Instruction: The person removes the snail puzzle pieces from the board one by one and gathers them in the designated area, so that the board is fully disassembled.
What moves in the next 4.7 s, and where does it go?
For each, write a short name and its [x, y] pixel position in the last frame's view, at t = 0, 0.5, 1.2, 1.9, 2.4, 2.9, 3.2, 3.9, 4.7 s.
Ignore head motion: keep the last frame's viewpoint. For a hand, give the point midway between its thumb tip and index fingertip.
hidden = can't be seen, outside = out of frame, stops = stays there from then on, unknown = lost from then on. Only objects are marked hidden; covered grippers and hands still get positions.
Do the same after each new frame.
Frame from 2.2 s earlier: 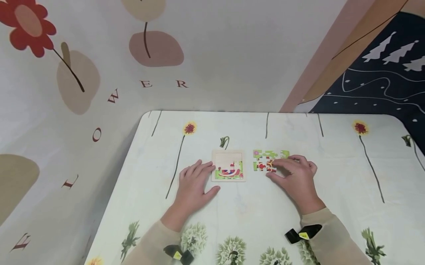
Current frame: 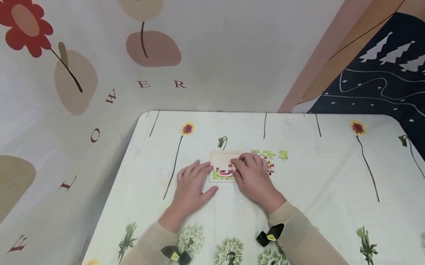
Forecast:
white and green snail head puzzle piece: [232, 166] [233, 167] [233, 166] [237, 163] [255, 168] [279, 168] [282, 167] [282, 168] hidden
right hand: [227, 166] [227, 167] [226, 167] [230, 164] [250, 169] [274, 169] [277, 170] [280, 171] [258, 168]

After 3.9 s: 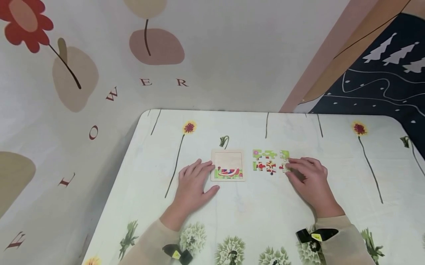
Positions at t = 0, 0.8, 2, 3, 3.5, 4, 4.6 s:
green corner puzzle piece with snail tail: [219, 173] [219, 173] [219, 173] [220, 173] [221, 172] [230, 175] [255, 179]
right hand: [281, 171] [260, 168] [212, 172] [211, 173] [211, 172] [222, 176] [247, 181]

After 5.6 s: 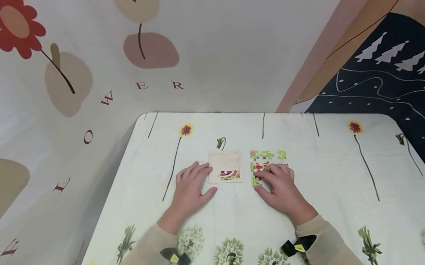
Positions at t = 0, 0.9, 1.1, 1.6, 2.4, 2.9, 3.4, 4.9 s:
red, white and blue striped puzzle piece: [226, 175] [226, 175] [225, 175] [226, 175] [226, 175] [227, 175] [237, 175] [271, 180]
right hand: [249, 181] [228, 175] [222, 176] [221, 176] [219, 177] [221, 177] [232, 179] [267, 180]

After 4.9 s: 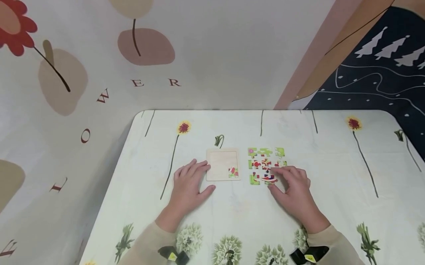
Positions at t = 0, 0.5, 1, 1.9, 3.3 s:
green corner puzzle piece with red mushroom: [233, 172] [233, 172] [233, 172] [234, 172] [253, 171]
right hand: [265, 178] [249, 171] [226, 170] [224, 173] [243, 173]

